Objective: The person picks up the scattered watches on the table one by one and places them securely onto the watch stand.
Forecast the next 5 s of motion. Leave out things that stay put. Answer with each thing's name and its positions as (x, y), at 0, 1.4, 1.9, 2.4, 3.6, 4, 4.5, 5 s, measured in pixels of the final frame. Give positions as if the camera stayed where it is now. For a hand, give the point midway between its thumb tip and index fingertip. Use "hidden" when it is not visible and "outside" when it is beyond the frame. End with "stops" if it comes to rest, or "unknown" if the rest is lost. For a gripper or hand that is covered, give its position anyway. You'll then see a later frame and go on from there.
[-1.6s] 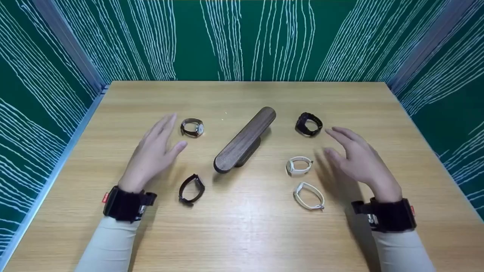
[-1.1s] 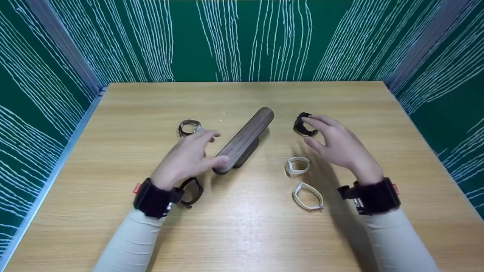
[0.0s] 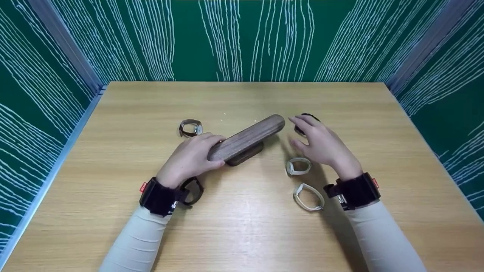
left hand: (235, 149) (227, 137) (227, 137) (225, 137) (225, 138) (220, 131) (200, 125) (198, 135)
right hand: (300, 127) (297, 136) (295, 139) (295, 139) (294, 139) (296, 135) (297, 130) (297, 127)

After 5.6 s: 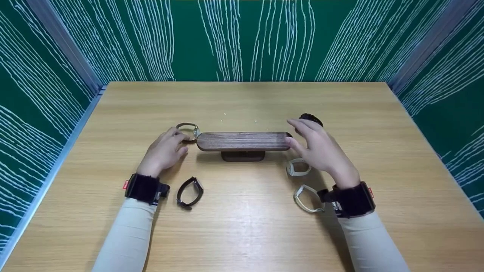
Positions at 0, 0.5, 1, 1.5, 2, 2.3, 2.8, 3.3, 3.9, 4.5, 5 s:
white-faced metal watch with dark strap: (188, 133) (187, 142) (183, 141) (176, 132) (197, 123) (223, 131) (246, 144) (248, 145) (247, 144) (248, 145) (270, 128)
left hand: (199, 142) (196, 148) (194, 142) (186, 132) (206, 123) (229, 130) (249, 141) (250, 143) (250, 142) (249, 141) (222, 129)
right hand: (297, 128) (296, 128) (296, 129) (296, 129) (287, 130) (273, 137) (261, 145) (263, 148) (266, 147) (266, 147) (289, 132)

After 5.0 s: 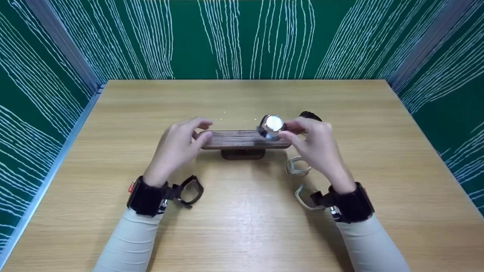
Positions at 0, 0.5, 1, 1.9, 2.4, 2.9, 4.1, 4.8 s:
white-faced metal watch with dark strap: (271, 126) (300, 117) (296, 123) (290, 132) (289, 134) (288, 135) (285, 135) (280, 135)
right hand: (290, 130) (316, 118) (311, 125) (304, 137) (302, 142) (301, 144) (297, 142) (292, 141)

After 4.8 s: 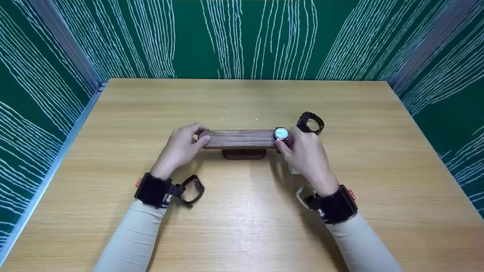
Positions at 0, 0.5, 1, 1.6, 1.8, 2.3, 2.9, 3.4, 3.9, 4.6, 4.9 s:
white-faced metal watch with dark strap: (281, 135) (277, 135) (274, 136) (267, 136) (263, 136) (261, 137) stops
right hand: (293, 142) (289, 142) (286, 142) (279, 143) (275, 143) (272, 144) (269, 144) stops

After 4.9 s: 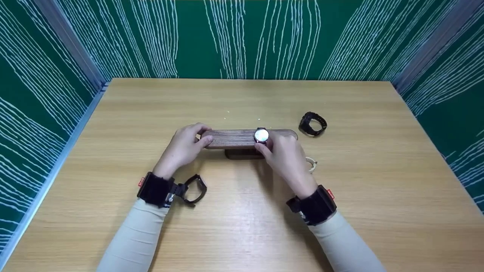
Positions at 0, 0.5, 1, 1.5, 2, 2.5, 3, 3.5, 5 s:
chunky black sports watch: (312, 125) (312, 125) (312, 125) (312, 125) (312, 125) (313, 126) (316, 133) (317, 133) (281, 129)
left hand: (222, 132) (222, 129) (223, 121) (230, 124) (237, 130) (239, 131) (240, 132) (240, 132) (246, 132)
right hand: (272, 147) (283, 138) (315, 123) (330, 123) (324, 130) (322, 133) (324, 141) (328, 137) (300, 132)

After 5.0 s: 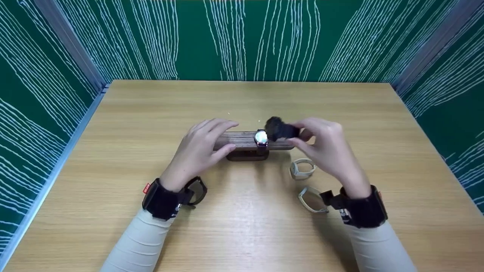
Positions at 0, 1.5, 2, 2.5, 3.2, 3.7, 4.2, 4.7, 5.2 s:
chunky black sports watch: (281, 130) (254, 144) (253, 143) (253, 143) (253, 143) (252, 145) (250, 144) (227, 124) (204, 116)
left hand: (246, 133) (253, 144) (255, 144) (255, 143) (253, 144) (253, 147) (250, 146) (227, 129) (207, 122)
right hand: (299, 134) (274, 147) (272, 147) (273, 145) (273, 144) (273, 144) (273, 144) (296, 133) (299, 135)

